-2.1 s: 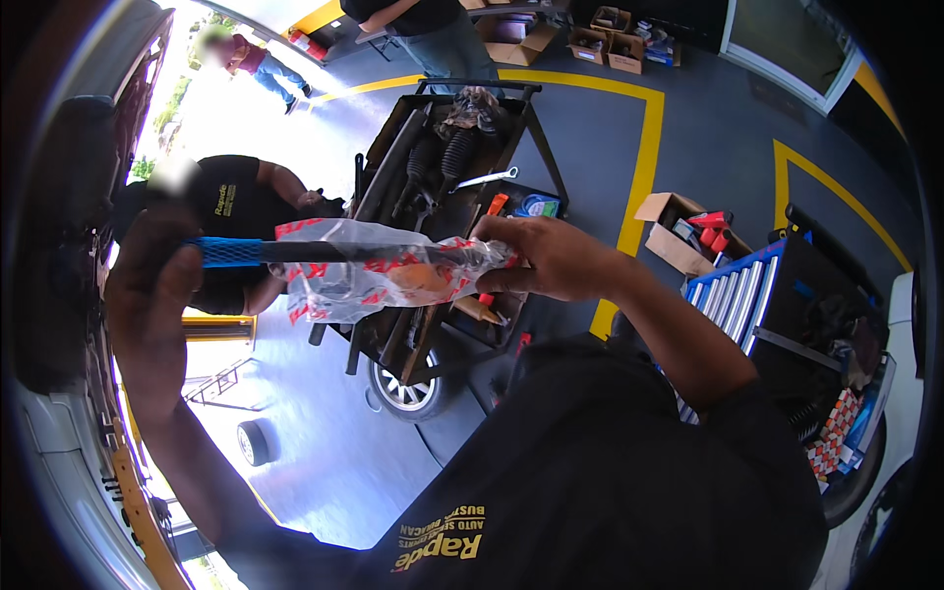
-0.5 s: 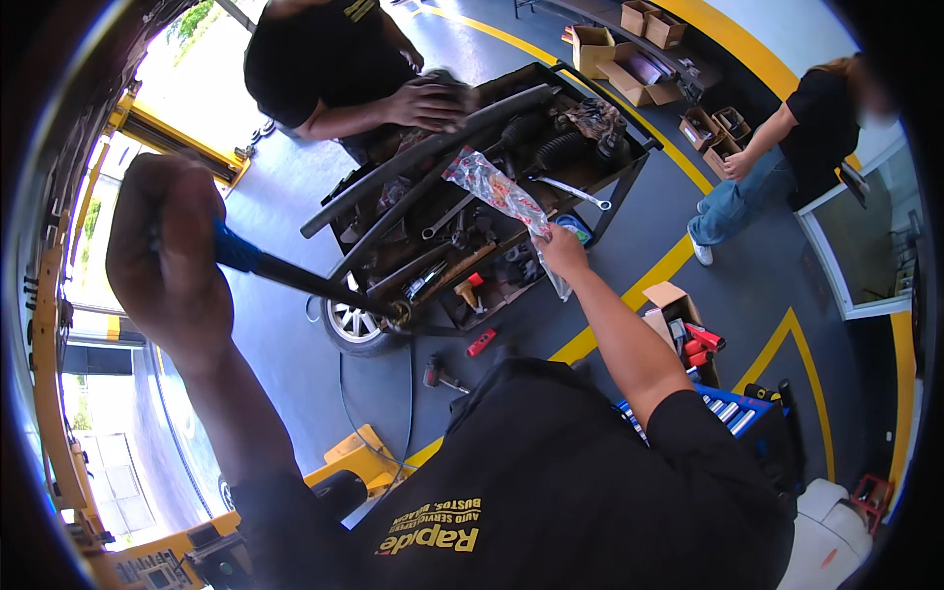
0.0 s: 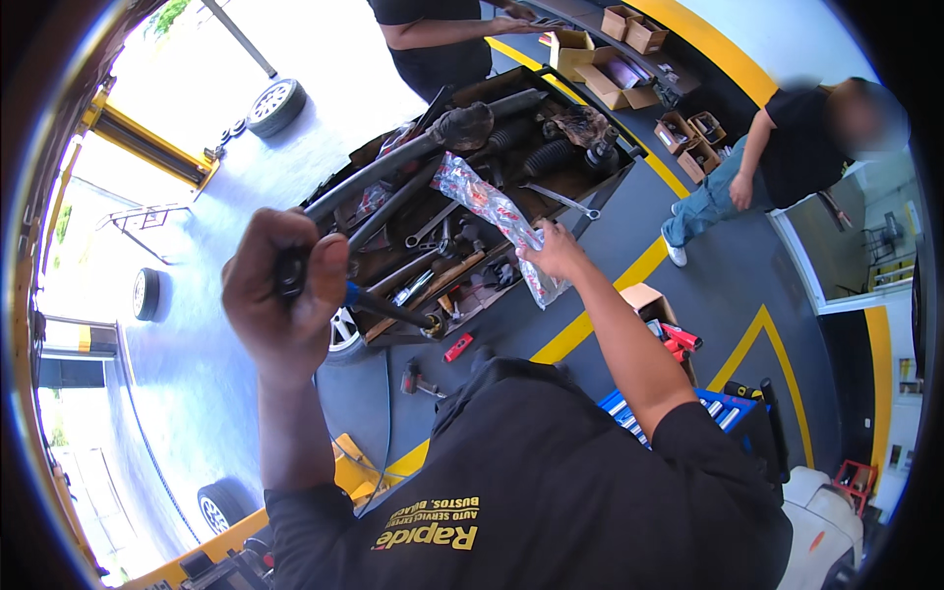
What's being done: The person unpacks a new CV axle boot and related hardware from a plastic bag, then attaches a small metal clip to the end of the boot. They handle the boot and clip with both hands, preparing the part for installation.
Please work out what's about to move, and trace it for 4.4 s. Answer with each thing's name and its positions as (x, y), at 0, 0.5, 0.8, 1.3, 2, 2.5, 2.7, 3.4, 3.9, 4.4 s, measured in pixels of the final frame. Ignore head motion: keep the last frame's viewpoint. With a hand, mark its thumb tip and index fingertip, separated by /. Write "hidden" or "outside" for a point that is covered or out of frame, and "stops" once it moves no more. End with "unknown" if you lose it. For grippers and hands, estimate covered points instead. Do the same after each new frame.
black metal tie rod: (369, 301) (529, 237) (620, 271) (653, 315) (652, 337) (634, 341) (649, 339) (648, 329) (642, 326) (634, 330)
blue mesh sleeve: (348, 292) (508, 193) (583, 210) (624, 259) (622, 278) (595, 282) (613, 275) (615, 276) (610, 287) (598, 291)
small metal nut: (292, 273) (511, 123) (579, 179) hidden hidden hidden (611, 248) (606, 250) (595, 252) hidden
left hand: (344, 232)/(309, 251) (532, 128)/(495, 134) (569, 206)/(592, 162) (659, 231)/(657, 212) (647, 265)/(647, 245) (636, 257)/(627, 237) (625, 265)/(629, 253) (616, 264)/(621, 253) (618, 260)/(615, 247) (576, 248)/(590, 258)
right hand: (518, 252)/(545, 221) (531, 262)/(508, 259) (617, 291)/(598, 295) (643, 335)/(632, 330) (643, 351)/(637, 346) (630, 358)/(630, 348) (644, 355)/(645, 346) (647, 350)/(653, 339) (642, 350)/(652, 335) (640, 355)/(647, 340)

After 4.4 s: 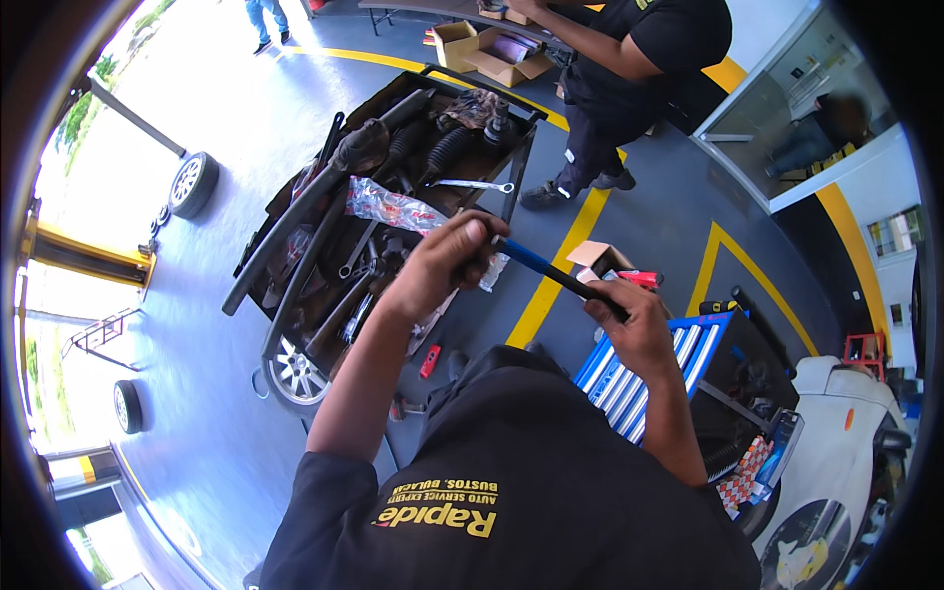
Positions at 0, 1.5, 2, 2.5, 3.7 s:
black metal tie rod: (571, 282) (494, 359) (559, 290) (607, 353) (705, 530)
left hand: (482, 221)/(504, 227) (419, 384)/(390, 364) (338, 263)/(332, 257) (341, 229)/(341, 216) (697, 468)/(694, 433)
right hand: (587, 303)/(591, 287) (531, 376)/(536, 352) (584, 308)/(589, 305) (612, 373)/(616, 367) (689, 548)/(682, 534)

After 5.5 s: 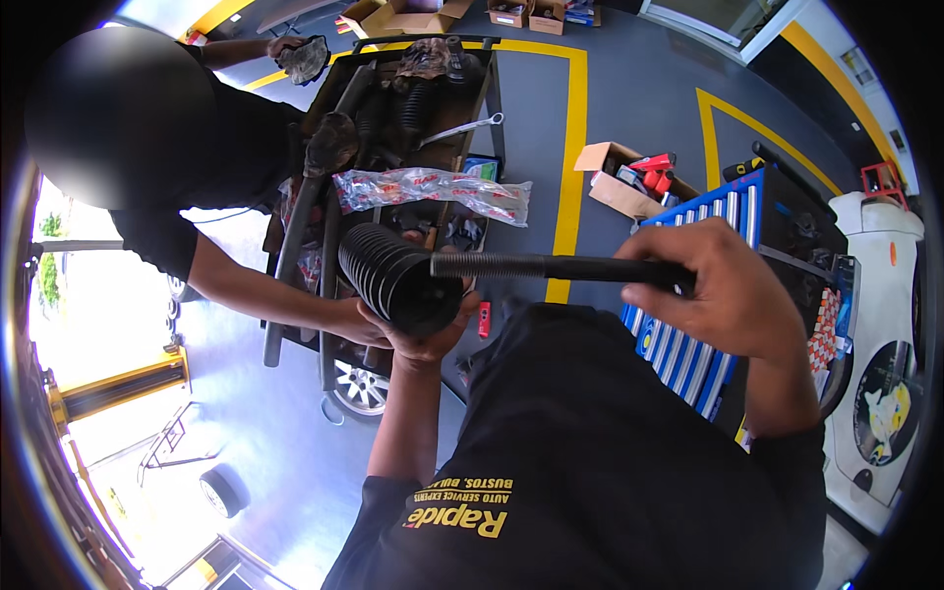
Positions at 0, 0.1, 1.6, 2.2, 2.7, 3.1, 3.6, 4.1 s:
black metal tie rod: (605, 270) (573, 286) (428, 172) (411, 165) (440, 173) (510, 260) (542, 265) (579, 270)
black ribbed rubber boot: (395, 276) (399, 271) (370, 426) (373, 407) (366, 365) (367, 304) (505, 284) (549, 295)
white zip ties: hidden hidden (388, 212) (377, 212) (367, 213) stops
left hand: (345, 313)/(410, 232) (357, 308)/(411, 231) (374, 434)/(376, 411) (374, 426)/(380, 396) (366, 389)/(378, 354) (371, 328)/(390, 291) (548, 313)/(524, 266) (486, 349)/(496, 324)
right hand: (629, 301)/(627, 280) (591, 310)/(588, 289) (429, 193)/(440, 194) (399, 187)/(406, 188) (426, 199)/(447, 194) (522, 263)/(529, 251) (535, 301)/(516, 223) (568, 331)/(552, 261)

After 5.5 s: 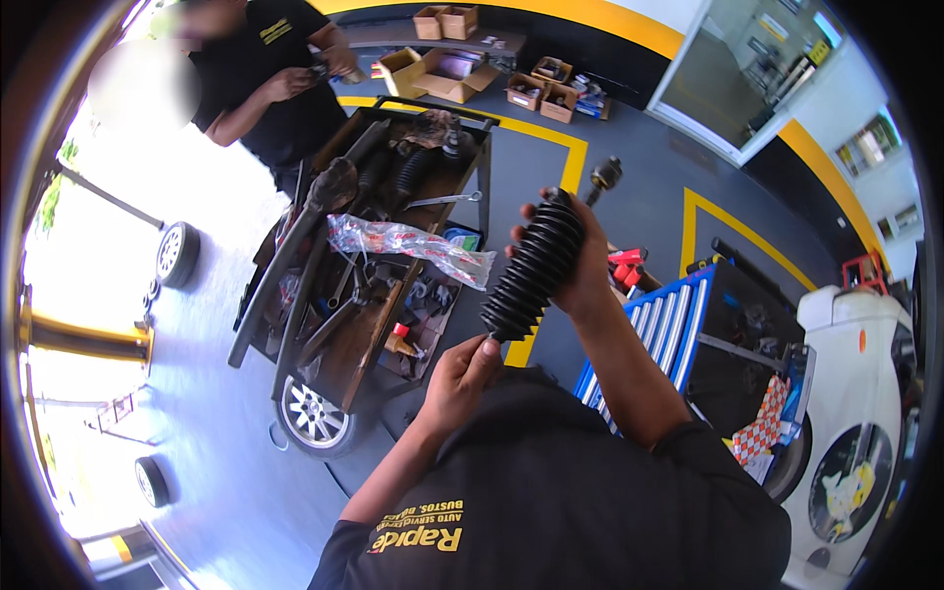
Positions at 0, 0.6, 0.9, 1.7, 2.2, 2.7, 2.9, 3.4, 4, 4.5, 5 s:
black metal tie rod: (549, 251) (543, 234) (559, 226) (588, 244) (573, 261) (569, 261) (571, 263) (588, 266) (599, 272) (604, 277) (609, 275)
black ribbed rubber boot: (534, 265) (548, 219) (568, 210) (579, 248) (579, 255) (575, 254) (578, 255) (594, 254) (606, 264) (612, 268) (616, 264)
small metal nut: hidden (453, 349) (468, 343) (461, 308) (480, 319) (500, 320) (511, 332) (515, 335) (521, 339) (526, 341) (546, 341)
left hand: (484, 337)/(492, 371) (444, 349)/(457, 323) (447, 343)/(465, 321) (453, 306)/(458, 289) (488, 323)/(479, 293) (533, 325)/(516, 300) (527, 323)/(523, 290) (507, 352)/(509, 305) (525, 357)/(526, 309) (535, 354)/(523, 312) (555, 354)/(547, 321)
right hand: (578, 197)/(545, 194) (593, 144)/(543, 150) (611, 136)/(556, 136) (658, 185)/(592, 175) (609, 216)/(585, 210) (613, 213)/(586, 205) (616, 213)/(588, 205) (630, 215)/(603, 207) (651, 225)/(623, 215) stops

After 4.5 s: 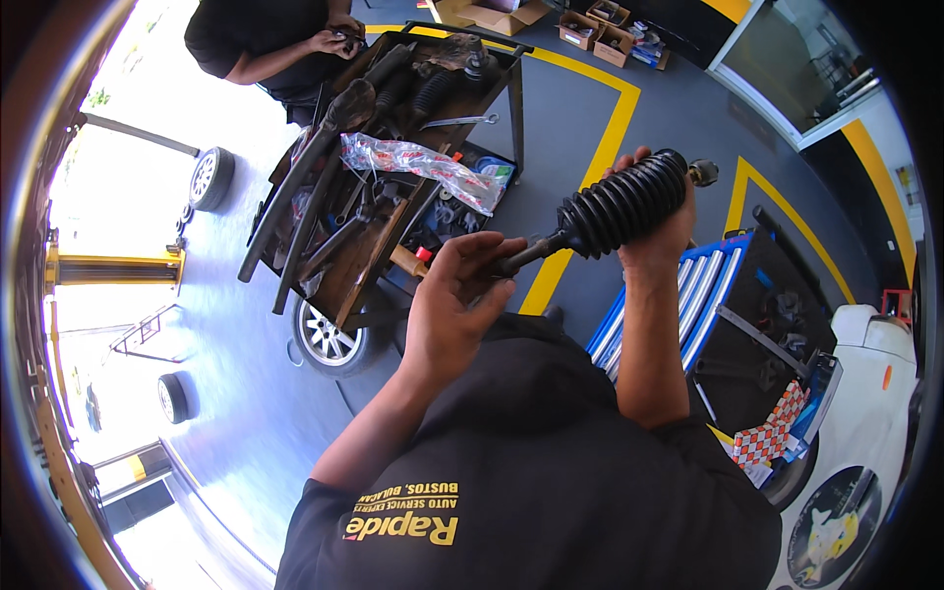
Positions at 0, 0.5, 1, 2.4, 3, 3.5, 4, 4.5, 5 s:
black metal tie rod: (612, 214) (620, 213) (626, 214) (608, 198) (601, 186) (597, 185) (616, 188) (623, 200) (636, 204)
black ribbed rubber boot: (622, 205) (630, 202) (638, 202) (619, 188) (609, 179) (605, 176) (625, 179) (631, 190) (640, 195)
small metal nut: (499, 268) (517, 271) (520, 268) (521, 252) (512, 240) (502, 249) (523, 238) (537, 254) (547, 259)
left hand: (506, 285)/(501, 236) (527, 288)/(521, 247) (528, 287)/(514, 252) (528, 269)/(524, 247) (517, 245)/(505, 228) (525, 256)/(506, 240) (537, 259)/(518, 232) (546, 265)/(531, 253) (556, 275)/(538, 246)
right hand: (678, 168)/(644, 151) (677, 164)/(645, 147) (688, 166)/(655, 148) (665, 155)/(639, 140) (658, 147)/(627, 131) (656, 141)/(624, 122) (672, 146)/(642, 130) (680, 156)/(651, 141) (690, 163)/(662, 146)

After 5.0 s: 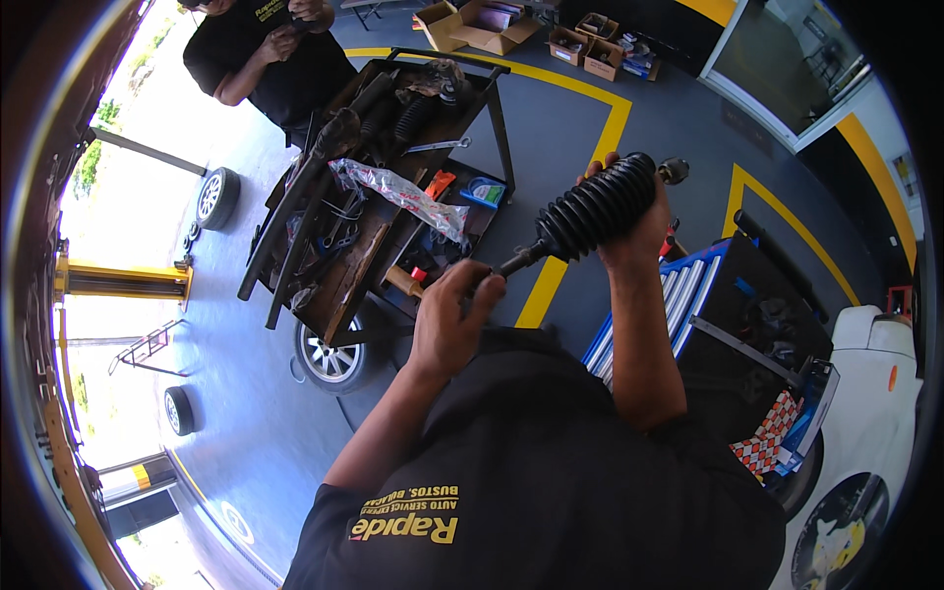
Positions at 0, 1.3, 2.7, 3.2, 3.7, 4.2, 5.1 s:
black metal tie rod: (593, 217) (589, 225) (514, 156) (514, 161) (463, 182) (425, 178) (376, 125)
clear plastic bag with red print: (401, 195) (401, 195) (401, 195) (426, 205) (416, 202) (369, 251) (337, 183)
black ribbed rubber boot: (597, 208) (595, 216) (517, 149) (515, 168) (470, 195) (431, 191) (381, 142)
small metal nut: (496, 276) (504, 277) (461, 218) (488, 255) hidden hidden hidden
left hand: (503, 291)/(489, 264) (501, 290)/(492, 274) (421, 225)/(417, 217) (375, 182)/(371, 181) (361, 182)/(358, 183) (325, 201)/(329, 199) (313, 140)/(334, 124)
right hand: (649, 170)/(615, 155) (645, 175)/(610, 165) (548, 100)/(512, 101) (524, 101)/(504, 121) (445, 166)/(447, 183) (404, 167)/(406, 182) (354, 110)/(355, 123)

